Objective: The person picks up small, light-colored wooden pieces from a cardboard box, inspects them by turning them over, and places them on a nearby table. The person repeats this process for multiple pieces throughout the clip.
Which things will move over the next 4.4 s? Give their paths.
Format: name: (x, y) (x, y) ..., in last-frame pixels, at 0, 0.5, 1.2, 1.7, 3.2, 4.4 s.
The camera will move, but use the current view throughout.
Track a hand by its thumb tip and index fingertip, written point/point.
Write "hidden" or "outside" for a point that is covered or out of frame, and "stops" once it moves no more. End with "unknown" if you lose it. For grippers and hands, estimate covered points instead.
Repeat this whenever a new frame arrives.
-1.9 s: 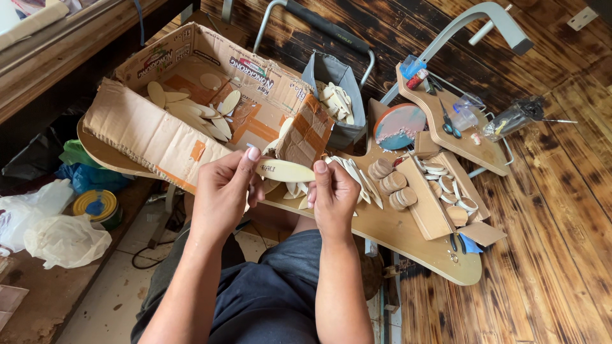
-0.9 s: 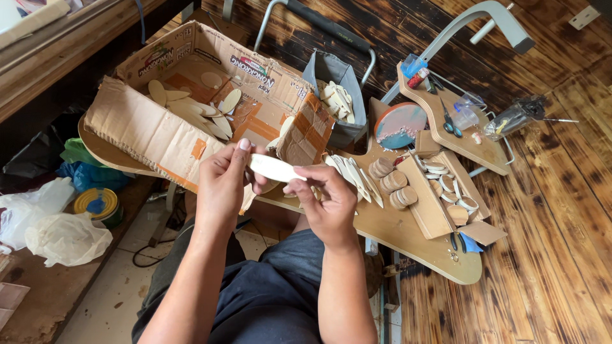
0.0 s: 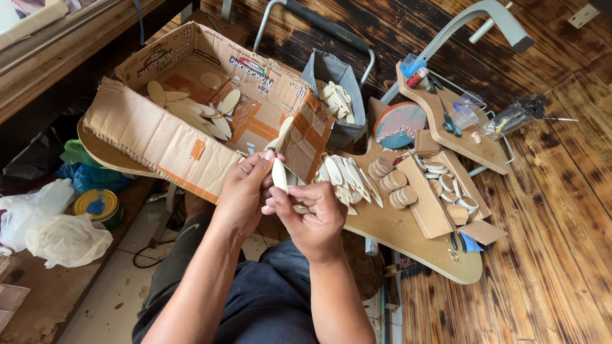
pale surfboard-shaped wooden piece with lettering: (279, 177) (282, 178) (282, 169) (268, 180) (285, 153) (278, 174)
left hand: (270, 153)/(285, 156) (273, 155)/(286, 161) (253, 147)/(267, 149) (239, 138)/(263, 163) (276, 161)/(267, 136) (282, 165)/(290, 142)
right hand: (272, 197)/(285, 193) (275, 191)/(291, 186) (313, 182)/(311, 180) (288, 204)/(289, 206) (316, 167)/(302, 173) (304, 194)/(297, 205)

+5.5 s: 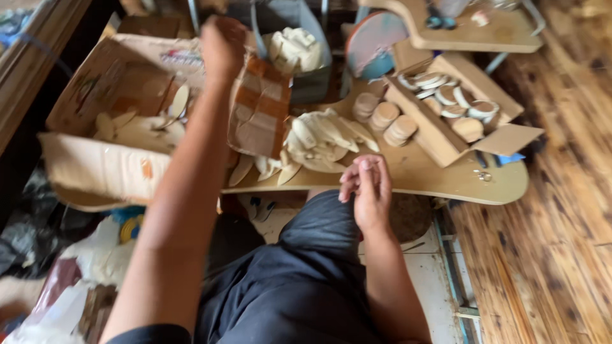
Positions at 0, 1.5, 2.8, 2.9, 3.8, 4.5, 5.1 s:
pale surfboard-shaped wooden piece with lettering: hidden hidden (238, 156) (234, 158) (251, 147) (260, 172) (256, 153)
left hand: (243, 29)/(235, 28) (152, 120)/(160, 118) (214, 147)/(208, 133) (212, 150)/(208, 138) (212, 148)/(214, 137) (247, 168)/(247, 157) (223, 159)/(229, 146)
right hand: (364, 164)/(356, 166) (325, 165)/(316, 167) (258, 175)/(240, 185) (255, 181)/(239, 191) (278, 156)/(279, 118) (250, 174)/(247, 159) (289, 149)/(276, 131)

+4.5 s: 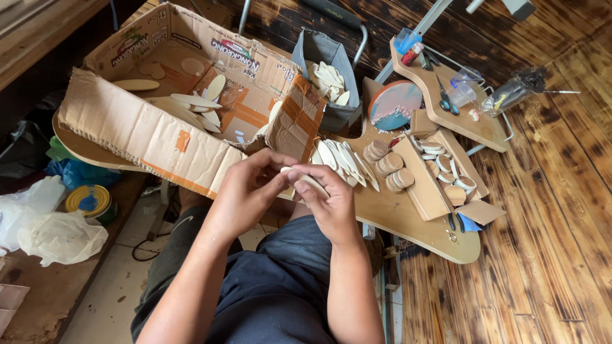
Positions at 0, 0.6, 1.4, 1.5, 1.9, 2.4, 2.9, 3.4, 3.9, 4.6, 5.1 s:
pale surfboard-shaped wooden piece with lettering: (307, 182) (306, 163) (304, 159) (305, 158) (307, 157) (307, 163) (307, 168) (304, 170) (311, 174) (281, 158) (293, 169)
left hand: (300, 174)/(300, 165) (280, 160)/(286, 150) (275, 157)/(276, 145) (277, 158)/(277, 144) (278, 156)/(279, 144) (279, 155)/(279, 156) (280, 160)/(277, 158) (280, 162)/(271, 162) (293, 176)/(281, 172) (301, 174)/(262, 142) (257, 148)/(261, 150)
right hand: (297, 181)/(294, 166) (334, 169)/(324, 150) (338, 168)/(332, 157) (340, 167)/(333, 156) (341, 167)/(334, 156) (346, 167)/(332, 171) (343, 170)/(331, 177) (337, 172)/(326, 180) (318, 173)/(321, 171) (308, 186)/(302, 170) (312, 192)/(311, 170)

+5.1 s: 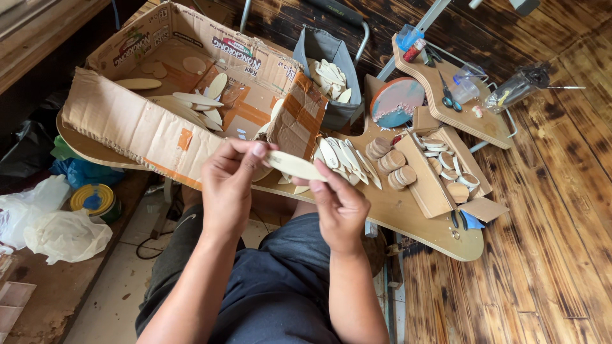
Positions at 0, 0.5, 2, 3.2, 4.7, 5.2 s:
pale surfboard-shaped wooden piece with lettering: (295, 166) (318, 173) (320, 193) (314, 186) (324, 177) (320, 180)
left hand: (259, 145)/(263, 147) (295, 166)/(297, 160) (313, 215)/(314, 187) (296, 177)/(297, 164) (298, 171)/(297, 177) (293, 175)/(296, 177)
right hand: (314, 189)/(312, 167) (342, 172)/(349, 150) (342, 166)/(331, 170) (309, 186)/(305, 168) (348, 173)/(337, 181) (363, 178)/(339, 191)

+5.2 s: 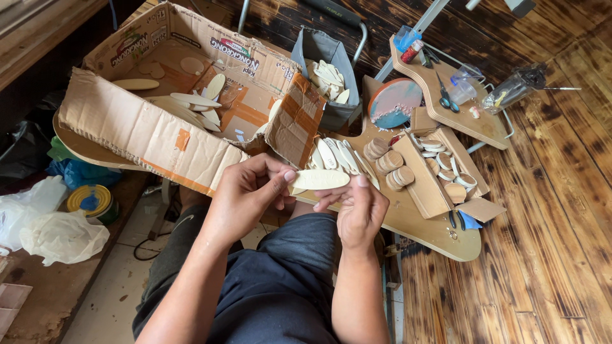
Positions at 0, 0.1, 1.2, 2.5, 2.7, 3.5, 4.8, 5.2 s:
pale surfboard-shaped wooden piece with lettering: (318, 180) (319, 181) (308, 162) (314, 177) (311, 178) (308, 173) (337, 140) (342, 94)
left hand: (292, 175)/(294, 177) (292, 176)/(294, 178) (272, 155)/(275, 143) (318, 185)/(315, 185) (317, 188)/(311, 190) (273, 158)/(273, 161) (255, 143)/(260, 148) (225, 141)/(234, 137)
right hand: (361, 178)/(337, 191) (368, 177)/(336, 191) (333, 174)/(334, 163) (317, 164)/(305, 165) (321, 163)/(307, 164) (331, 186)/(329, 172) (351, 148)/(340, 156) (336, 94)/(356, 78)

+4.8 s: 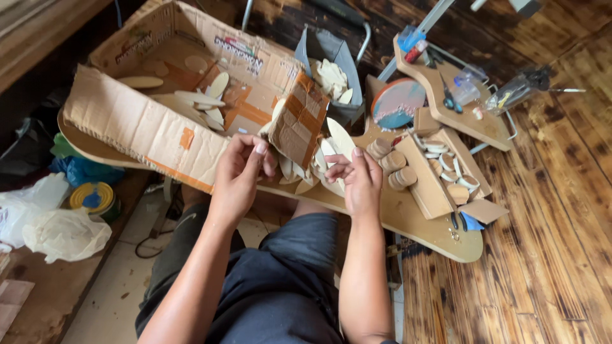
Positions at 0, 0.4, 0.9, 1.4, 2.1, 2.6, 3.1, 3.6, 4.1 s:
pale surfboard-shaped wooden piece with lettering: (341, 140) (346, 93) hidden hidden hidden hidden hidden hidden hidden
pale oval wooden piece: hidden hidden hidden (285, 102) (300, 148) (318, 170) (320, 183) (323, 189) (324, 191)
left hand: (260, 142)/(265, 147) (231, 139)/(240, 135) (198, 103)/(203, 90) (272, 104)/(266, 117) (283, 151)/(286, 142) (294, 177)/(294, 155) (298, 197)/(297, 183) (299, 203)/(295, 191) (298, 205)/(294, 199)
right hand: (356, 147)/(345, 155) (340, 94)/(360, 78) (315, 91)/(321, 70) (301, 111)/(301, 91) (325, 153)/(313, 163) (334, 169)/(324, 173) (341, 176)/(328, 183) (344, 182)/(332, 188) (342, 185)/(331, 193)

